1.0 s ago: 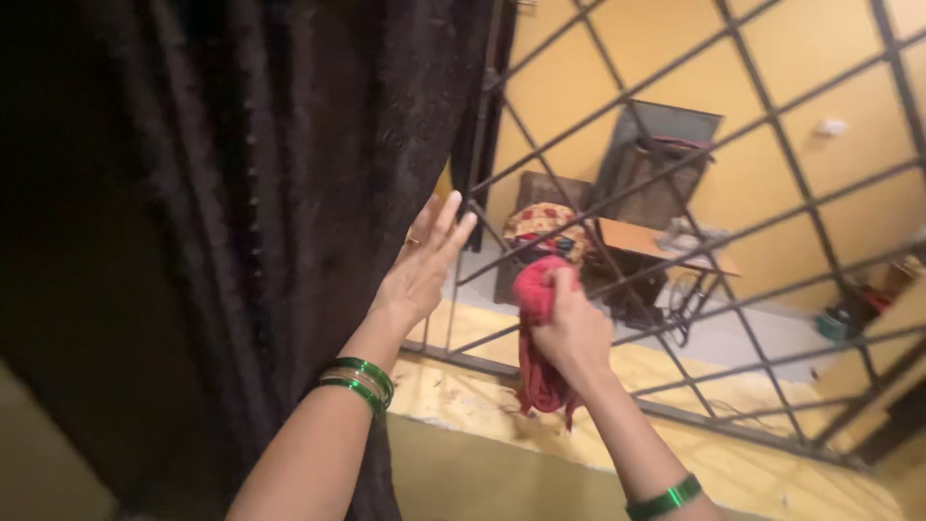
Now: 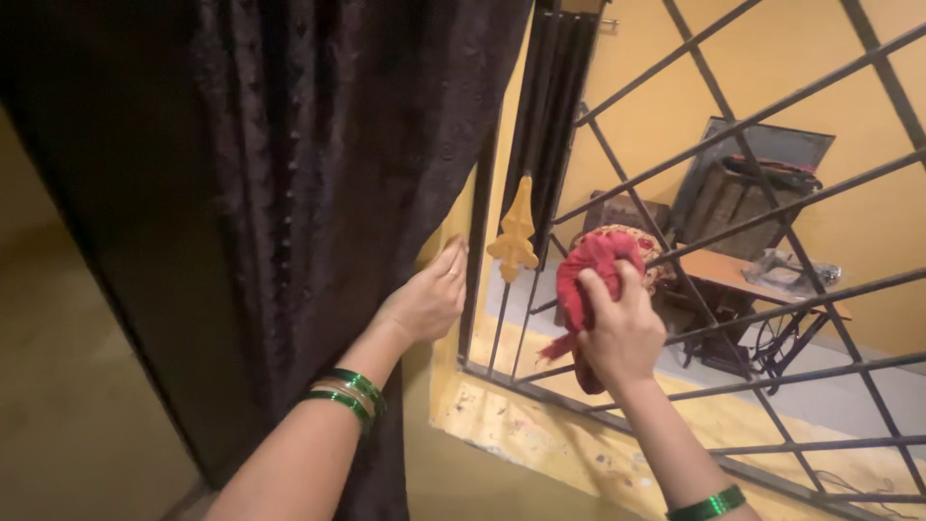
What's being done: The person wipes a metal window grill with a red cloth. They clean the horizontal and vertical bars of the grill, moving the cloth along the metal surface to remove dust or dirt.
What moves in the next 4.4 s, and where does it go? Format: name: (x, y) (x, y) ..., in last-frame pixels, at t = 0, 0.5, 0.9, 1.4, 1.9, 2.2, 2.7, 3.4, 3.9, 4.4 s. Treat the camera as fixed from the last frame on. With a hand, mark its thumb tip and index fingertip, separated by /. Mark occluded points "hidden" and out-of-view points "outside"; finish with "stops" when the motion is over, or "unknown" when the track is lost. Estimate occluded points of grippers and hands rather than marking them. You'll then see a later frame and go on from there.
red cloth: (596, 289) (543, 321) (540, 294) (551, 272) (503, 275) (504, 379) (478, 338) (555, 337) (522, 360) (479, 384)
dark embossed curtain: (340, 203) (323, 182) (332, 180) (334, 190) (334, 210) (358, 236) (282, 239) (320, 240) (308, 239) (312, 233)
left hand: (457, 298)/(463, 255) (467, 312)/(456, 293) (468, 316)/(458, 299) (463, 317)/(454, 299) (458, 308)/(468, 267) (452, 385)/(458, 340) (435, 373)/(444, 333) (473, 370)/(471, 326) (468, 385)/(463, 346) (470, 371)/(464, 359)
right hand: (590, 319)/(583, 276) (545, 342)/(526, 312) (530, 330)/(517, 287) (547, 308)/(531, 279) (499, 307)/(478, 278) (478, 402)/(461, 375) (460, 380)/(453, 340) (550, 365)/(543, 323) (515, 377)/(512, 339) (476, 376)/(495, 329)

